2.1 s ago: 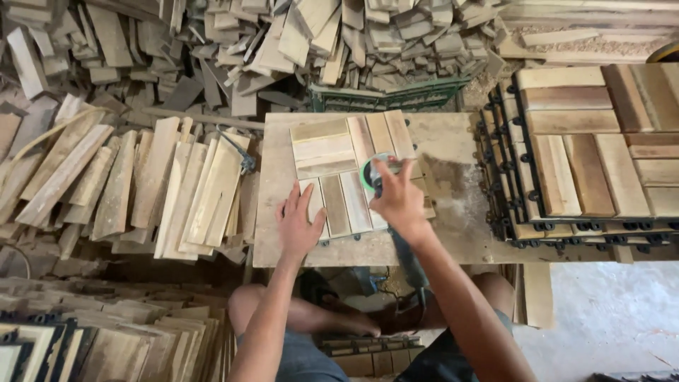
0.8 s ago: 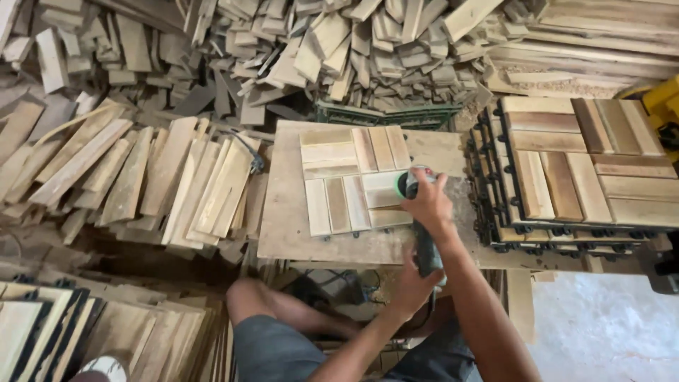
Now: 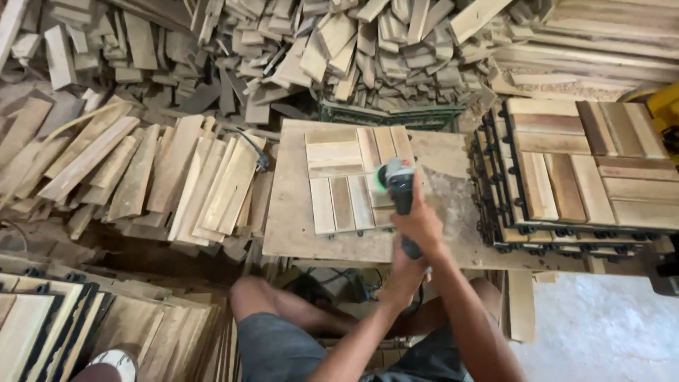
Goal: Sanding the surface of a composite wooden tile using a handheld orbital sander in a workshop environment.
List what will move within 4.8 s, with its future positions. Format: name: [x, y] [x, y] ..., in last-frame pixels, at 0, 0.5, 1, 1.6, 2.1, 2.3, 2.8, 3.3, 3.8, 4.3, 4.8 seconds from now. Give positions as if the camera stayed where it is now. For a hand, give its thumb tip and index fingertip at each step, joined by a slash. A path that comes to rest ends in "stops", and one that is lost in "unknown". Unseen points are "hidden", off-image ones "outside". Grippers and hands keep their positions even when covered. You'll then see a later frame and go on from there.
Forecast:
handheld electric sander with green pad: [402, 197] [411, 197] [414, 198] [392, 203] [422, 199] [426, 198] [430, 193] [435, 195] [429, 201] [403, 204] [403, 202]
left hand: [437, 250]/[426, 237] [342, 202]/[322, 182] [328, 201]/[314, 181] [325, 202]/[310, 183] stops
right hand: [391, 217]/[416, 174] [399, 212]/[424, 170] [403, 213]/[428, 170] [382, 221]/[403, 176] [411, 215]/[438, 171] [414, 213]/[442, 170] [415, 210]/[446, 167] [420, 209]/[454, 169] [418, 218]/[448, 176] [393, 224]/[416, 179] [392, 221]/[415, 175]

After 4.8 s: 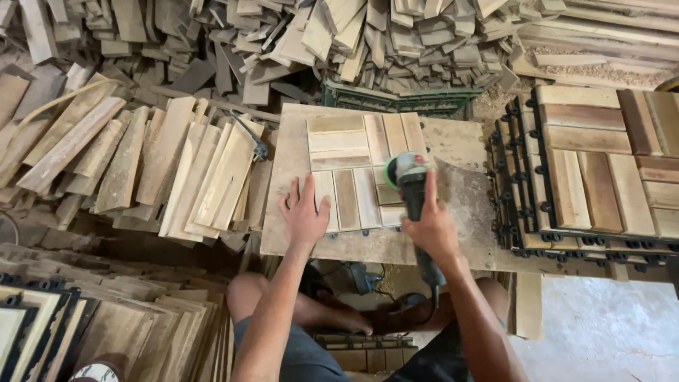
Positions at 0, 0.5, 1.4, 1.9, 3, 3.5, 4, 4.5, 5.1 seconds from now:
handheld electric sander with green pad: [415, 202] [428, 199] [421, 209] [443, 212] [416, 221] [444, 219] [403, 230] [443, 228] [431, 236]
right hand: [402, 222]/[429, 172] [414, 218]/[447, 170] [408, 229]/[437, 179] [429, 230]/[462, 184] [402, 245]/[431, 191] [431, 238]/[468, 190] [394, 253]/[418, 198] [428, 248]/[465, 202] [416, 258]/[447, 207]

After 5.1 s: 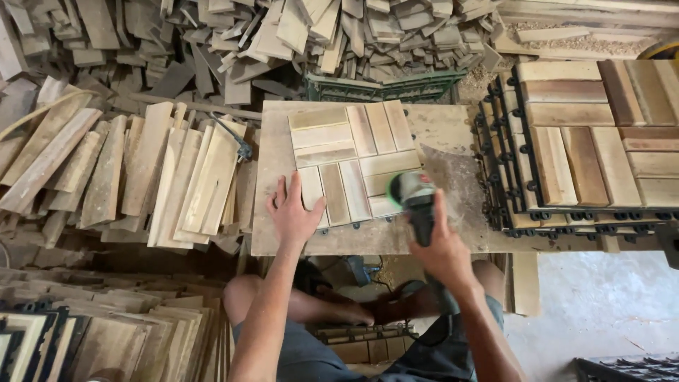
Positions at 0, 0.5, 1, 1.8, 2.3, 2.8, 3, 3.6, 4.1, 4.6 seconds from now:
handheld electric sander with green pad: [422, 224] [447, 225] [436, 235] [403, 241] [411, 238] [422, 237] [426, 236] [444, 233] [438, 228] [410, 233]
right hand: [409, 248]/[435, 194] [433, 243]/[467, 195] [422, 255]/[457, 204] [396, 265]/[418, 207] [405, 261]/[426, 205] [413, 258]/[440, 204] [416, 258]/[444, 205] [431, 253]/[464, 202] [422, 250]/[456, 199] [401, 260]/[423, 203]

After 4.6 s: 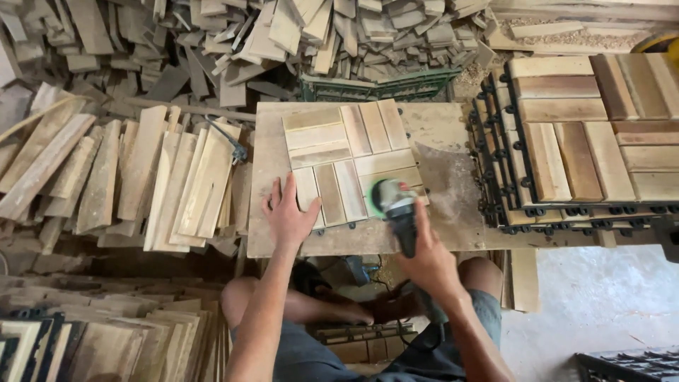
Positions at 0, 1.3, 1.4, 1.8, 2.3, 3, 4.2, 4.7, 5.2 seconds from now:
handheld electric sander with green pad: [405, 231] [431, 218] [409, 222] [409, 213] [391, 211] [405, 206] [419, 182] [379, 185] [423, 177]
right hand: [396, 258]/[417, 201] [418, 242]/[447, 190] [399, 248]/[422, 193] [398, 236]/[422, 180] [383, 237]/[401, 181] [393, 228]/[417, 175] [408, 203]/[432, 151] [374, 209]/[389, 154] [410, 196]/[439, 148]

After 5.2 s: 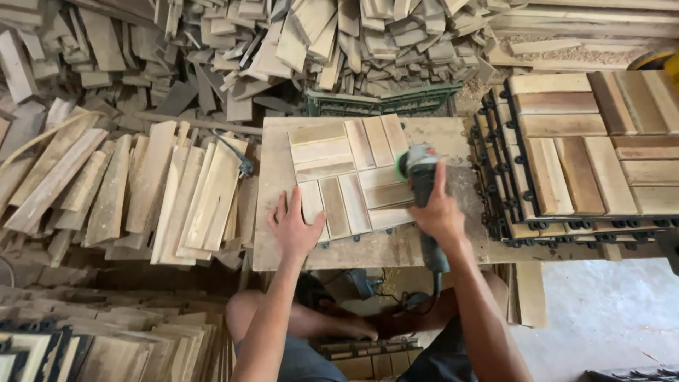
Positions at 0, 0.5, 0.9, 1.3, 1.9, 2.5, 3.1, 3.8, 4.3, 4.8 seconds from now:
handheld electric sander with green pad: [424, 192] [408, 196] [396, 200] [409, 200] [398, 220] [394, 224] [430, 216] [441, 213] [400, 222] [414, 221]
right hand: [412, 211]/[440, 163] [395, 216]/[419, 166] [385, 223]/[405, 171] [396, 219]/[420, 168] [392, 243]/[409, 188] [389, 245]/[406, 192] [414, 236]/[448, 188] [430, 233]/[462, 185] [392, 248]/[410, 194] [406, 245]/[429, 194]

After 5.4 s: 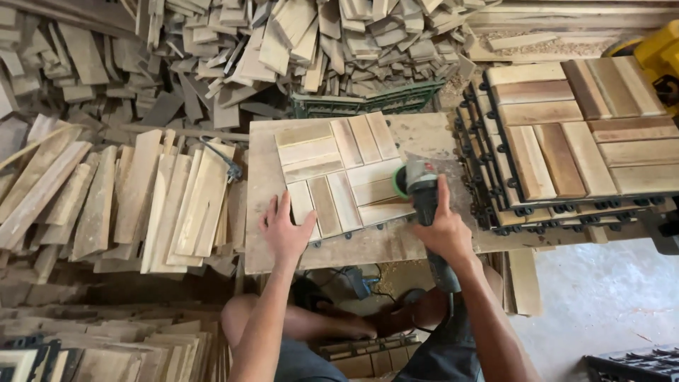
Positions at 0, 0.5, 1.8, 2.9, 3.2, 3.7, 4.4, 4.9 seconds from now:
handheld electric sander with green pad: [425, 208] [382, 215] [417, 185] [440, 185] [441, 208] [404, 233] [420, 228] [385, 230]
pale slatted wooden deck tile: [345, 171] [345, 171] [345, 171] [346, 176] [335, 196] [328, 176] [327, 175] [331, 169]
left hand: [317, 215]/[288, 193] [315, 215]/[287, 194] [317, 214]/[289, 193] [312, 221]/[287, 197] [283, 215]/[274, 186] [296, 159]/[280, 144] [302, 207]/[282, 189] [301, 199]/[288, 184]
right hand: [415, 229]/[441, 175] [377, 237]/[392, 183] [407, 202]/[430, 154] [430, 203]/[456, 155] [435, 227]/[458, 177] [402, 257]/[411, 200] [412, 248]/[435, 195] [385, 250]/[398, 198]

